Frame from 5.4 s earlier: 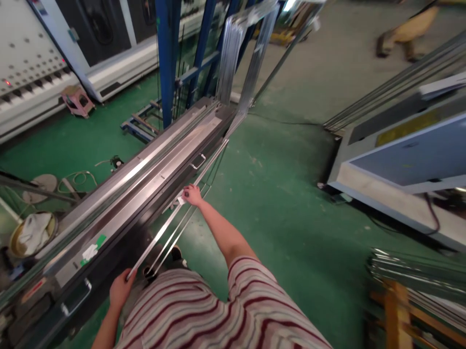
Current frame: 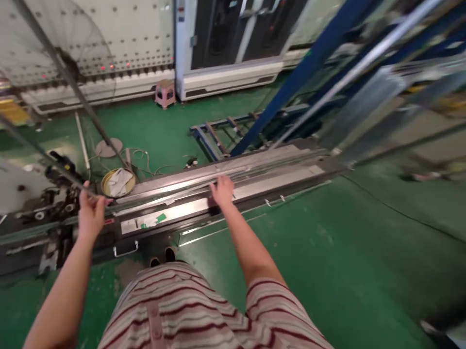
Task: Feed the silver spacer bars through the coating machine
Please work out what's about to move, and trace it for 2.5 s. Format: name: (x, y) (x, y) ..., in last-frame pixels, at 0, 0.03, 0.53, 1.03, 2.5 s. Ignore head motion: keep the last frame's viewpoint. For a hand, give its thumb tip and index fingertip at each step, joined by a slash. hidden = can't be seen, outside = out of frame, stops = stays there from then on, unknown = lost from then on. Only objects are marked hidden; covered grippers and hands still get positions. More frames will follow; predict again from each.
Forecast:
large silver spacer frame: (186, 189) (188, 187) (192, 190) (136, 204) (14, 241)
right hand: (210, 184)/(216, 178) (214, 183)/(220, 178) (222, 181)/(227, 182) (176, 194)/(186, 196) (73, 213)/(72, 216)

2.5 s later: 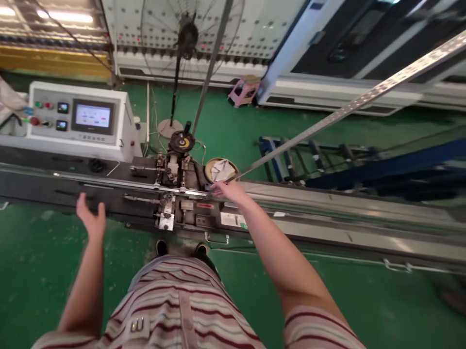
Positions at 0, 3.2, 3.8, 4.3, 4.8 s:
large silver spacer frame: (149, 188) (208, 192) (219, 188) (194, 190) (147, 192)
right hand: (214, 185)/(211, 187) (262, 196)/(262, 202) (383, 186)/(370, 192) (305, 192)/(295, 195) (227, 189)/(223, 193)

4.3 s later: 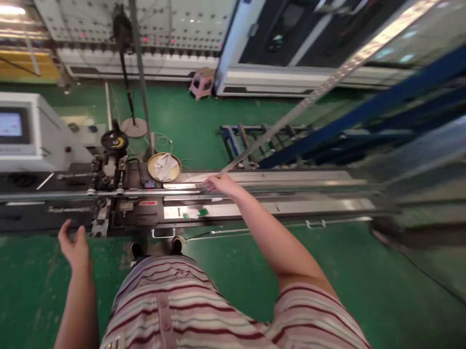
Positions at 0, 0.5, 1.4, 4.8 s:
large silver spacer frame: (109, 194) (62, 204) outside (19, 203)
left hand: (85, 226)/(69, 220) (40, 259)/(39, 253) (10, 221)/outside (24, 247)/(8, 243)
right hand: (210, 180)/(204, 183) (145, 188)/(143, 192) (53, 188)/(52, 192) (108, 186)/(108, 190)

